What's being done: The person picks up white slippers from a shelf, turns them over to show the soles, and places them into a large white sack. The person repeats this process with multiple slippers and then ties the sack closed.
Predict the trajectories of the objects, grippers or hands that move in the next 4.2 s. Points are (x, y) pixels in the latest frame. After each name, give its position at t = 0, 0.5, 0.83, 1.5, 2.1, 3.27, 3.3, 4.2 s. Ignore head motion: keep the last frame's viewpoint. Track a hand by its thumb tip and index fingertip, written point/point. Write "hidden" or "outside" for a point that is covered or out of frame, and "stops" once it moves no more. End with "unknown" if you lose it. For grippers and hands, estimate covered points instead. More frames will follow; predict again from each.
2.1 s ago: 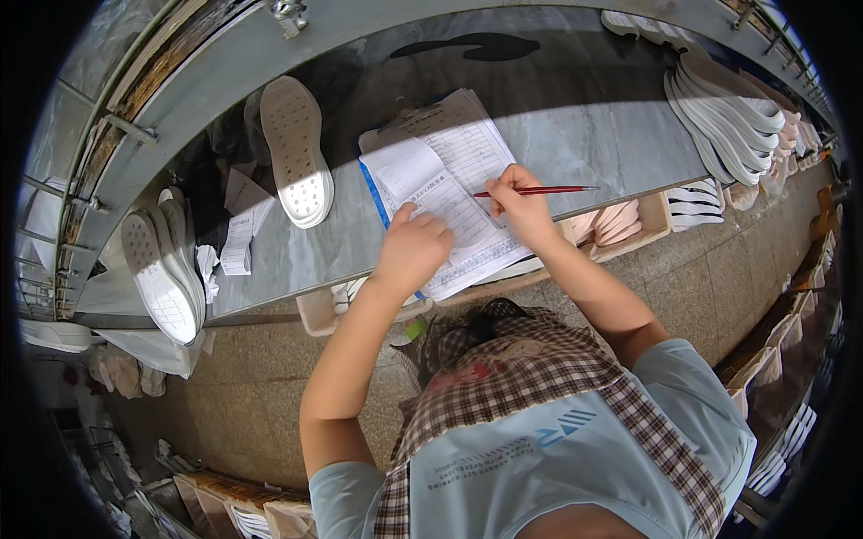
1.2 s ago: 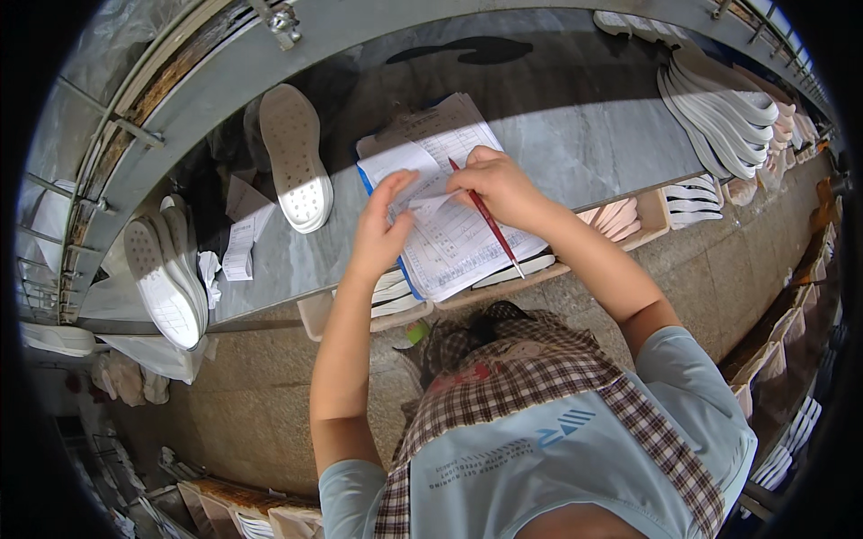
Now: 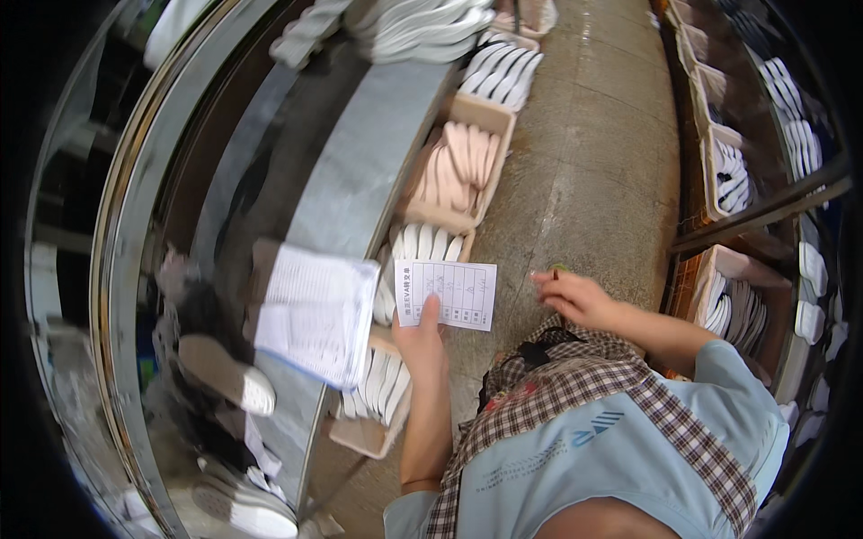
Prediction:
white paper slip: (446, 294) (619, 83) (588, 45) outside outside outside outside outside
left hand: (432, 300)/(420, 286) (591, 89)/(581, 82) (568, 55)/(561, 53) outside outside outside outside outside
right hand: (547, 307)/(540, 292) (637, 208)/(629, 201) (633, 117)/(622, 116) (627, 11)/(623, 10) outside outside outside outside

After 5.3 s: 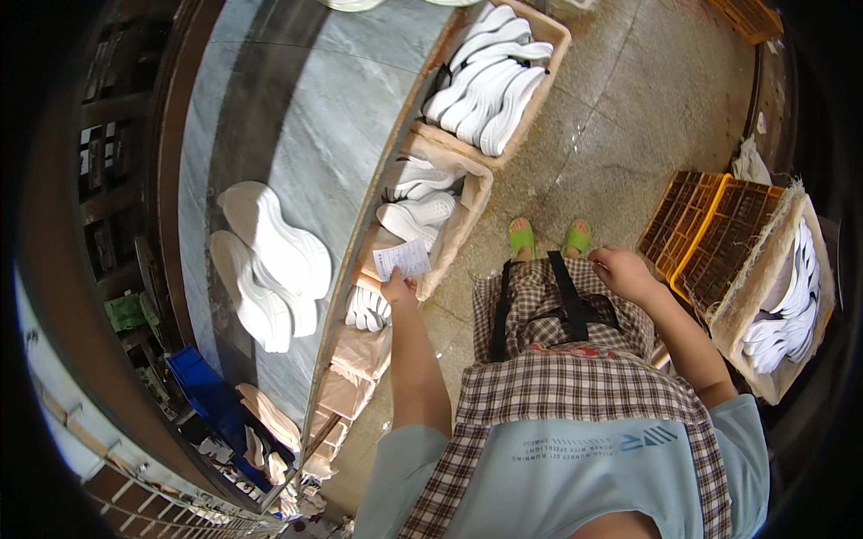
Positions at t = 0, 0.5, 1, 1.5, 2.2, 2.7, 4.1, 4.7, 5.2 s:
white paper slip: (402, 260) (416, 253) (447, 200) (447, 200) hidden hidden hidden hidden hidden
stack of white and black slipper soles: hidden hidden hidden hidden (752, 515) (752, 515) (756, 504) (708, 505) (704, 499)
left hand: (397, 267)/(394, 267) (405, 266)/(402, 266) (460, 263)/(454, 251) (563, 222)/(563, 209) (656, 370)/(660, 361) (723, 472)/(734, 470) (763, 466)/(774, 457) (720, 445)/(743, 425) (725, 460)/(718, 452)
right hand: (599, 269)/(596, 260) (612, 283)/(610, 275) (618, 276)/(616, 267) (664, 325)/(668, 316) (566, 447)/(573, 441) (580, 470)/(583, 467) (637, 441)/(639, 435) (699, 470)/(719, 447) (687, 501)/(690, 482)

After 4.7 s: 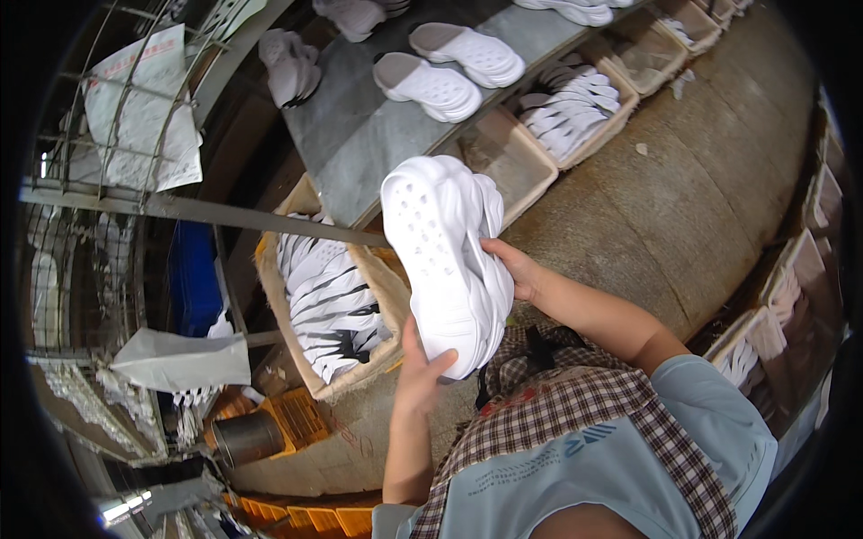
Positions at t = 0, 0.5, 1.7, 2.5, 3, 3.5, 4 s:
stack of white and black slipper soles: (446, 263) (459, 262) (482, 294) (449, 252) (470, 268) (490, 291) (486, 296)
left hand: (454, 348)/(422, 313) (436, 258)/(451, 244) (478, 272)/(492, 253) (429, 256)/(439, 232) (427, 279)/(433, 252) (444, 281)/(449, 252) (451, 270)/(452, 236)
right hand: (478, 240)/(451, 249) (491, 257)/(491, 230) (533, 251)/(510, 268) (493, 319)/(531, 234) (504, 305)/(527, 221) (557, 275)/(534, 254) (549, 316)/(535, 268)

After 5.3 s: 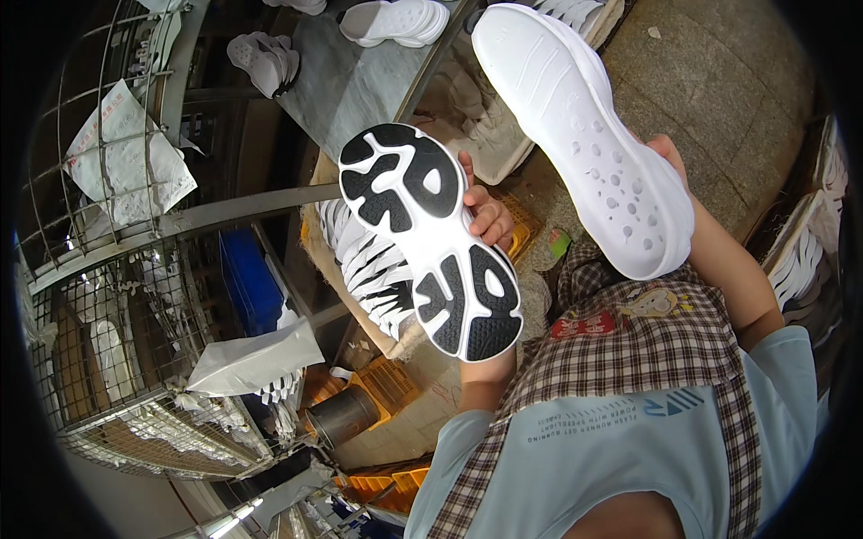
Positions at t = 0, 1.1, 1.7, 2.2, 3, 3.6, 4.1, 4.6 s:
stack of white and black slipper soles: (431, 243) (526, 146) (600, 128) (592, 125) (365, 349) (252, 278) (287, 259) (294, 265)
small stack of white slipper soles: (394, 22) (394, 22) (394, 22) (501, 122) (394, 323) (247, 261) (280, 237) (296, 246)
left hand: (424, 216)/(467, 153) (462, 144)/(480, 127) (384, 32)/(356, 56) (485, 157)/(493, 135) (406, 316)/(408, 295) (260, 265)/(231, 255) (293, 243)/(271, 227) (317, 248)/(303, 224)
right hand: (650, 153)/(589, 124) (615, 154)/(568, 119) (621, 169)/(603, 123) (599, 152)/(586, 113) (399, 289)/(409, 261) (307, 247)/(328, 240) (341, 245)/(358, 231) (355, 255)/(372, 243)

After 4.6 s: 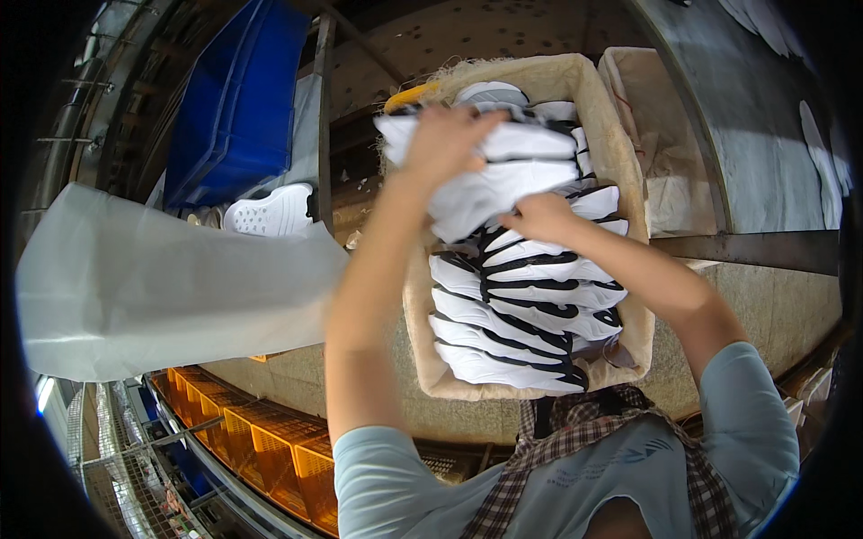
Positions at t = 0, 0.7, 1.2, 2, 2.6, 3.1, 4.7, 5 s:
stack of white and black slipper soles: (492, 182) (504, 187) (489, 184) (512, 195) stops
small stack of white slipper soles: (479, 137) (497, 145) (482, 137) (493, 147) stops
stack of white and black slipper soles: (752, 11) (752, 11) (752, 11) (752, 11) (752, 11) outside (795, 358) (779, 382)
left hand: (468, 161)/(498, 114) (475, 169)/(455, 120) (451, 143)/(438, 121) (718, 332)/(733, 312) (734, 30)/(716, 26) outside (747, 370)/(737, 325) (748, 329)/(751, 324)
right hand: (501, 220)/(526, 221) (536, 138)/(541, 121) (526, 164)/(534, 147) (707, 373)/(701, 364) (733, 368)/(730, 368) (730, 339)/(729, 335) (782, 360)/(764, 315) (780, 378)/(764, 342)

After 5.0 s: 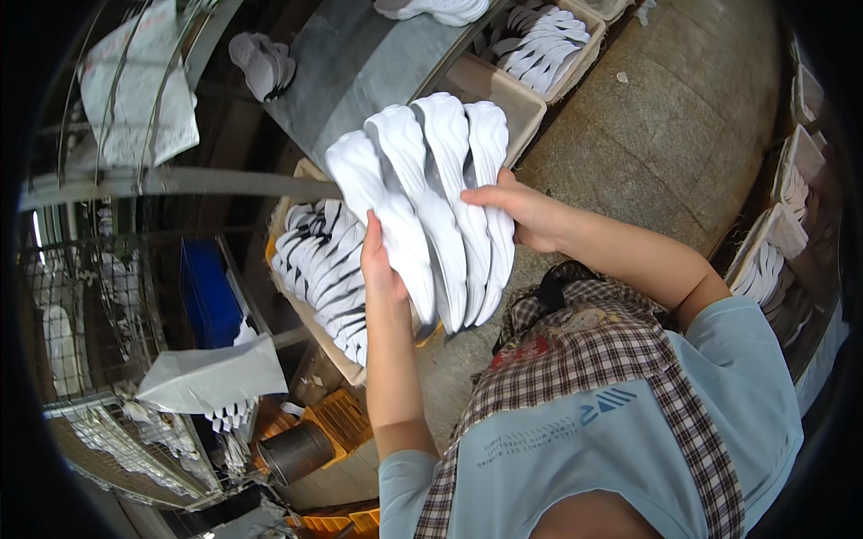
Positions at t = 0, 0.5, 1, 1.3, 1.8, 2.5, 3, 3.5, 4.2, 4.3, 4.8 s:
stack of white and black slipper soles: (429, 209) (425, 273) (419, 276) (407, 270) (347, 244) (339, 240) (390, 277) (414, 277) (440, 248) (459, 233) (477, 238)
left hand: (369, 218)/(401, 201) (392, 246)/(420, 240) (392, 250)/(413, 242) (374, 257)/(401, 243) (341, 264)/(348, 232) (344, 263)/(352, 233) (346, 272)/(364, 237) (354, 243)/(374, 207) (365, 281)/(403, 233) (363, 277)/(403, 228) (402, 249)/(438, 208)
right hand: (465, 194)/(466, 182) (455, 236)/(449, 262) (450, 240)/(444, 266) (441, 240)/(435, 259) (402, 278)/(414, 191) (428, 290)/(426, 181) (443, 212)/(398, 195) (475, 260)/(459, 202) (526, 226)/(476, 204) (536, 223)/(483, 203) (537, 230)/(499, 197)

